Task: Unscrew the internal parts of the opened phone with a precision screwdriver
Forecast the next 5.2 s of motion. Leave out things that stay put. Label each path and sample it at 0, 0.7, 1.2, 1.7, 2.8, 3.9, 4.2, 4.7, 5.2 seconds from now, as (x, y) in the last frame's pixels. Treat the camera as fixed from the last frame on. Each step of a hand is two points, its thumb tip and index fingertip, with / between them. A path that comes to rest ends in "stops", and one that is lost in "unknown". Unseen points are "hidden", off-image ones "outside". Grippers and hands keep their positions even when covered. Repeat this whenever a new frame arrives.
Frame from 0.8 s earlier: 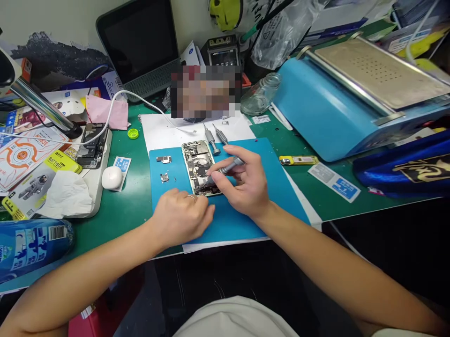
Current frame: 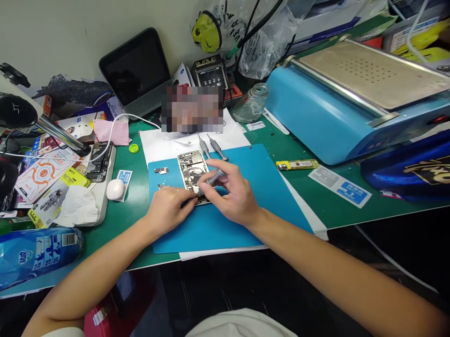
silver precision screwdriver: (213, 178) (225, 175) (224, 176) (242, 184) (204, 202) (206, 192) (223, 182) (227, 190) (233, 186)
left hand: (194, 199)/(196, 200) (194, 200)/(197, 200) (194, 199)/(197, 199) (188, 196)/(196, 193) (182, 193)/(188, 197) (188, 191)/(194, 192) stops
right hand: (202, 185)/(204, 162) (213, 180)/(219, 159) (214, 179)/(221, 157) (239, 178)/(242, 162) (201, 202)/(199, 200) (208, 191)/(202, 193) (224, 181)/(209, 173) (218, 175)/(220, 164) (232, 179)/(224, 173)

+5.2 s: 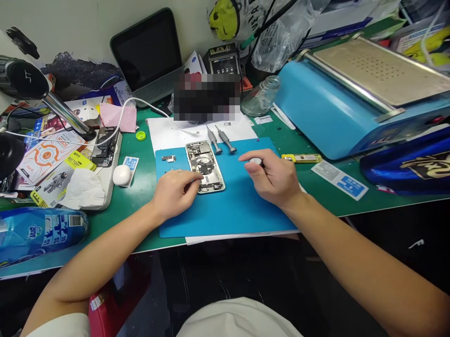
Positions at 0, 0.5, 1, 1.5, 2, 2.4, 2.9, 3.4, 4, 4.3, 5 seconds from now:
silver precision screwdriver: (255, 163) (246, 171) (239, 139) (236, 144) (226, 140) stops
dark gray precision screwdriver: (225, 139) (225, 139) (225, 139) (225, 139) (223, 140) (256, 157) (248, 160) (248, 157) (249, 153) (230, 154) (230, 155)
left hand: (197, 180)/(204, 180) (200, 184)/(207, 185) (200, 184)/(207, 184) (201, 184)/(208, 185) (202, 184)/(208, 185) (201, 184)/(208, 185) (202, 186)/(207, 186) (233, 254)/(230, 207) (212, 240)/(219, 204) stops
right hand: (243, 164)/(234, 159) (240, 168)/(235, 169) (254, 150)/(233, 147) (242, 147)/(230, 142) (230, 152)/(226, 153) (276, 148)/(267, 147) (248, 162)/(246, 147) (236, 167)/(255, 139) (233, 166)/(253, 130) (219, 165)/(237, 136) (219, 166)/(235, 136)

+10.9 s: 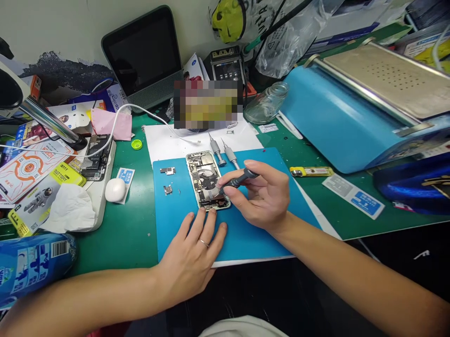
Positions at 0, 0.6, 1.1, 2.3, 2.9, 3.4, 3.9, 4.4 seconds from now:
dark gray precision screwdriver: (239, 180) (225, 189) (225, 190) (237, 177) (239, 163) (244, 167) (239, 166) (243, 161)
left hand: (217, 263)/(225, 223) (219, 265)/(225, 224) (215, 236)/(206, 205) (219, 225)/(208, 195) (222, 198)/(211, 179) unknown
right hand: (224, 189)/(246, 166) (216, 198)/(229, 178) (215, 198)/(226, 178) (228, 186)/(249, 158) (225, 179)/(249, 142) (228, 183)/(257, 148) (230, 181)/(251, 147) (235, 171)/(253, 139)

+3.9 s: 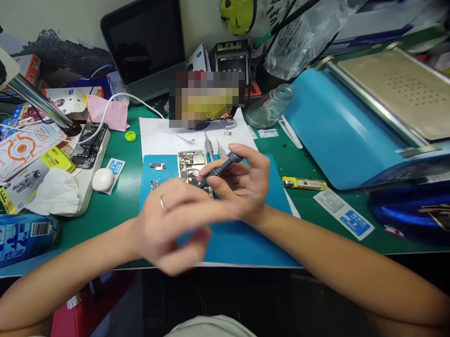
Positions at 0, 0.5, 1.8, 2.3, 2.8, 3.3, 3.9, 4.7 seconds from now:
dark gray precision screwdriver: (221, 168) (226, 164) (224, 164) (228, 165) (225, 168) (228, 165) (214, 183) (207, 185)
right hand: (212, 182)/(234, 151) (217, 173)/(237, 142) (214, 174)/(233, 143) (215, 177)/(241, 145) (215, 180)/(238, 148) (215, 177)/(241, 146) (204, 196)/(211, 173) (201, 197)/(203, 174)

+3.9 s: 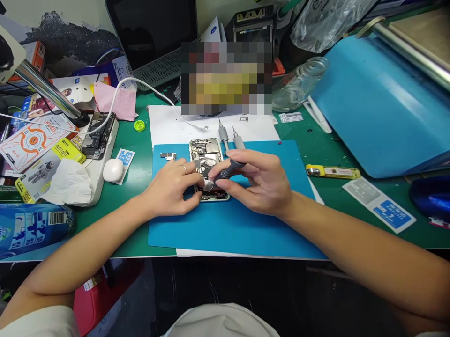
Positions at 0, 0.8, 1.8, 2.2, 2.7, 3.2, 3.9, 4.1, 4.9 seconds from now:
dark gray precision screwdriver: (229, 170) (222, 173) (218, 184) stops
right hand: (217, 185)/(228, 158) (213, 186)/(219, 159) (218, 188)/(210, 182) (220, 185)/(212, 178) stops

